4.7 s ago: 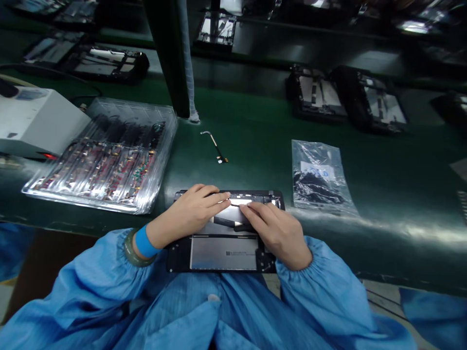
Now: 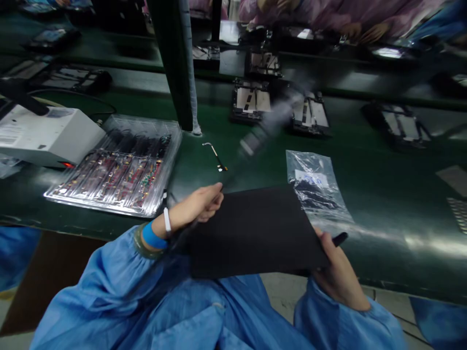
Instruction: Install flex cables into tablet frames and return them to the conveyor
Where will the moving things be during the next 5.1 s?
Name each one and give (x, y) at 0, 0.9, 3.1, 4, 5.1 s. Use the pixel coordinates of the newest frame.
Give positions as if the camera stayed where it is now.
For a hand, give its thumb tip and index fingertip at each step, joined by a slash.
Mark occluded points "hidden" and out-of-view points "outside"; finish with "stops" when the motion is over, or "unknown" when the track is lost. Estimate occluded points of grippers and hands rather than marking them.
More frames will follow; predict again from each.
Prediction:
black tablet frame with silver panel: (232, 173) (264, 78) (161, 89) stops
black tablet frame with silver panel: hidden hidden (251, 202) (225, 234) (236, 224)
black foam pad: (255, 231) (269, 94) hidden hidden hidden
black foam pad: hidden hidden (283, 214) (286, 248) hidden
thin black flex cable: (216, 156) (213, 152) (193, 178) (198, 177) hidden
black tweezers: (337, 240) hidden hidden (302, 225) (72, 232)
left hand: (223, 188)/(223, 206) (223, 174)/(221, 172) (192, 181)/(196, 180) (189, 177)/(196, 173) unknown
right hand: (319, 232)/(295, 221) (283, 79)/(278, 80) (261, 208)/(264, 208) (288, 219)/(288, 218) (68, 256)/(80, 264)

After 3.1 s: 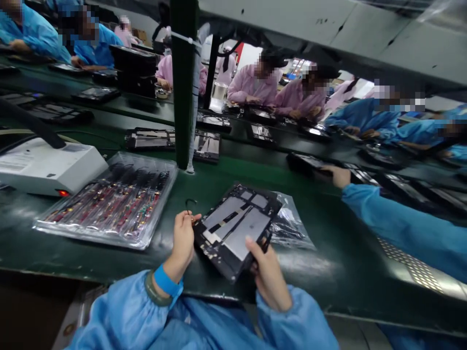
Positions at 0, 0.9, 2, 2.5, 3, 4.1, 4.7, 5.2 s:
black tablet frame with silver panel: (238, 229) (217, 263) (229, 242) (210, 267) (216, 259) stops
black foam pad: (264, 243) (270, 280) hidden (270, 261) stops
thin black flex cable: (188, 209) (195, 207) hidden (177, 214) (191, 219) (210, 230) (203, 246) (199, 244)
black tweezers: hidden (281, 255) (80, 253) (261, 242) (324, 263) (301, 256) (238, 250) (233, 250)
right hand: (246, 235)/(248, 237) (269, 248)/(270, 249) (71, 278)/(79, 288) (260, 215)/(242, 235) (308, 255)/(309, 251) (285, 249)/(284, 251) (233, 246)/(230, 254) (229, 246)/(227, 252)

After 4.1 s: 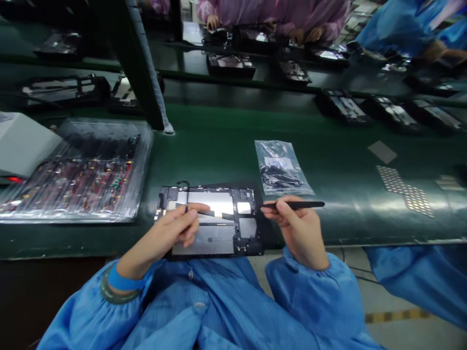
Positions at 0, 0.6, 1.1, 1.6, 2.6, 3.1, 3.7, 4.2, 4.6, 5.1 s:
thin black flex cable: (187, 196) (184, 216) (180, 214) hidden (125, 212) (148, 213) (155, 210) (161, 203) (170, 202) (177, 217)
black tweezers: (295, 205) (224, 212) (218, 213) (38, 278) (75, 254) (191, 214) (238, 178) (234, 180) (246, 174) (203, 217)
left hand: (197, 210)/(209, 210) (196, 225)/(205, 240) (191, 222)/(203, 232) unknown
right hand: (277, 201)/(276, 202) (217, 208)/(216, 216) (213, 209)/(212, 215) (18, 282)/(22, 290) (47, 264)/(69, 257) (185, 204)/(188, 205) (221, 177)/(227, 178) (215, 183)/(218, 184) (226, 178)/(224, 181) (184, 211)/(182, 215)

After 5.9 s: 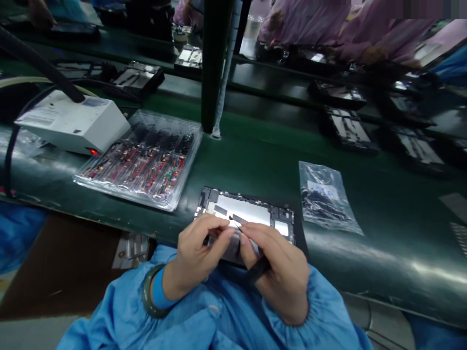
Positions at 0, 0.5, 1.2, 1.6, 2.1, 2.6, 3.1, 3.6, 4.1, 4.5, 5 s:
black tablet frame with silver panel: (244, 222) (244, 222) (244, 222) (244, 222) (244, 222) (244, 222) (244, 222) (244, 222) (244, 222) (261, 234) (253, 236)
thin black flex cable: (233, 227) (232, 230) (263, 201) (249, 199) (253, 203) (254, 203) (256, 204) (256, 203) (260, 207) stops
black tweezers: (257, 270) (254, 267) (276, 219) (252, 222) (253, 224) (253, 227) (257, 232) (259, 232) (268, 237) (274, 236) (278, 226)
left hand: (227, 230)/(229, 228) (230, 228)/(226, 232) (191, 192)/(192, 187) (237, 209)/(240, 207) (238, 210)/(241, 211) (235, 204)/(249, 203) (234, 206)/(249, 205) (234, 208)/(249, 205) (233, 210)/(247, 208) (237, 212)/(251, 212) (238, 213)/(251, 213)
right hand: (244, 240)/(239, 235) (244, 240)/(236, 238) (272, 208)/(266, 200) (261, 212)/(250, 206) (267, 213)/(254, 207) (268, 216)/(255, 208) (272, 221)/(260, 213) (270, 220)/(261, 212) (286, 225)/(275, 214) (281, 226)/(280, 214) (272, 219)/(274, 226)

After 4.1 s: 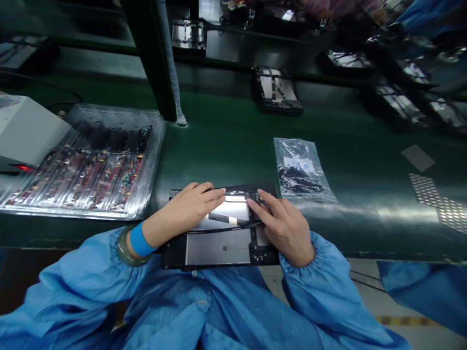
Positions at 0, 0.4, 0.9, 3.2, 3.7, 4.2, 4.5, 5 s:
black tablet frame with silver panel: (219, 229) (220, 233) (219, 234) hidden hidden (228, 223) (261, 166) hidden
black foam pad: (266, 188) (266, 188) (266, 188) (240, 240) (239, 239) (199, 270) hidden hidden
thin black flex cable: (236, 196) (238, 199) (234, 199) hidden hidden (231, 184) hidden hidden
black tweezers: (247, 226) (252, 224) (253, 214) (279, 244) (276, 245) (307, 215) (346, 182) hidden
right hand: (263, 210)/(251, 201) (258, 212)/(255, 200) (246, 208)/(249, 215) (266, 253)/(250, 220) (266, 253)/(247, 221) (294, 214)/(274, 208) (310, 168)/(316, 180) unknown

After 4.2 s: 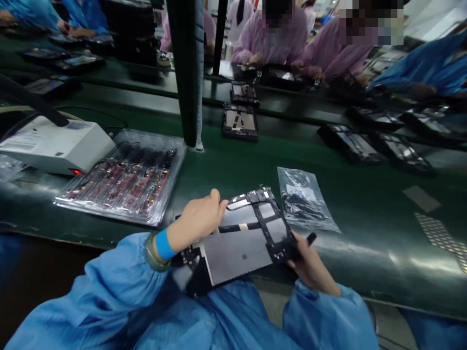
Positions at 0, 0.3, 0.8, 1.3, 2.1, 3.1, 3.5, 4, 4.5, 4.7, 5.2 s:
black tablet frame with silver panel: (235, 238) (267, 188) hidden hidden (205, 114) stops
thin black flex cable: hidden hidden hidden hidden (150, 193) (147, 211) (176, 219) (199, 211) stops
black tweezers: (310, 239) (342, 210) hidden hidden (159, 218) (26, 332) (339, 238) (340, 244) (339, 242) (338, 241) (334, 237)
left hand: (223, 201)/(217, 204) (200, 194)/(198, 183) (131, 213)/(134, 205) (101, 186)/(100, 180) (148, 204)/(156, 201) (159, 220)/(161, 221) (188, 215)/(190, 210) (212, 212)/(212, 206) (212, 214)/(212, 209) (211, 214)/(213, 208) (208, 212)/(211, 208)
right hand: (297, 236)/(279, 231) (310, 194)/(316, 206) unknown

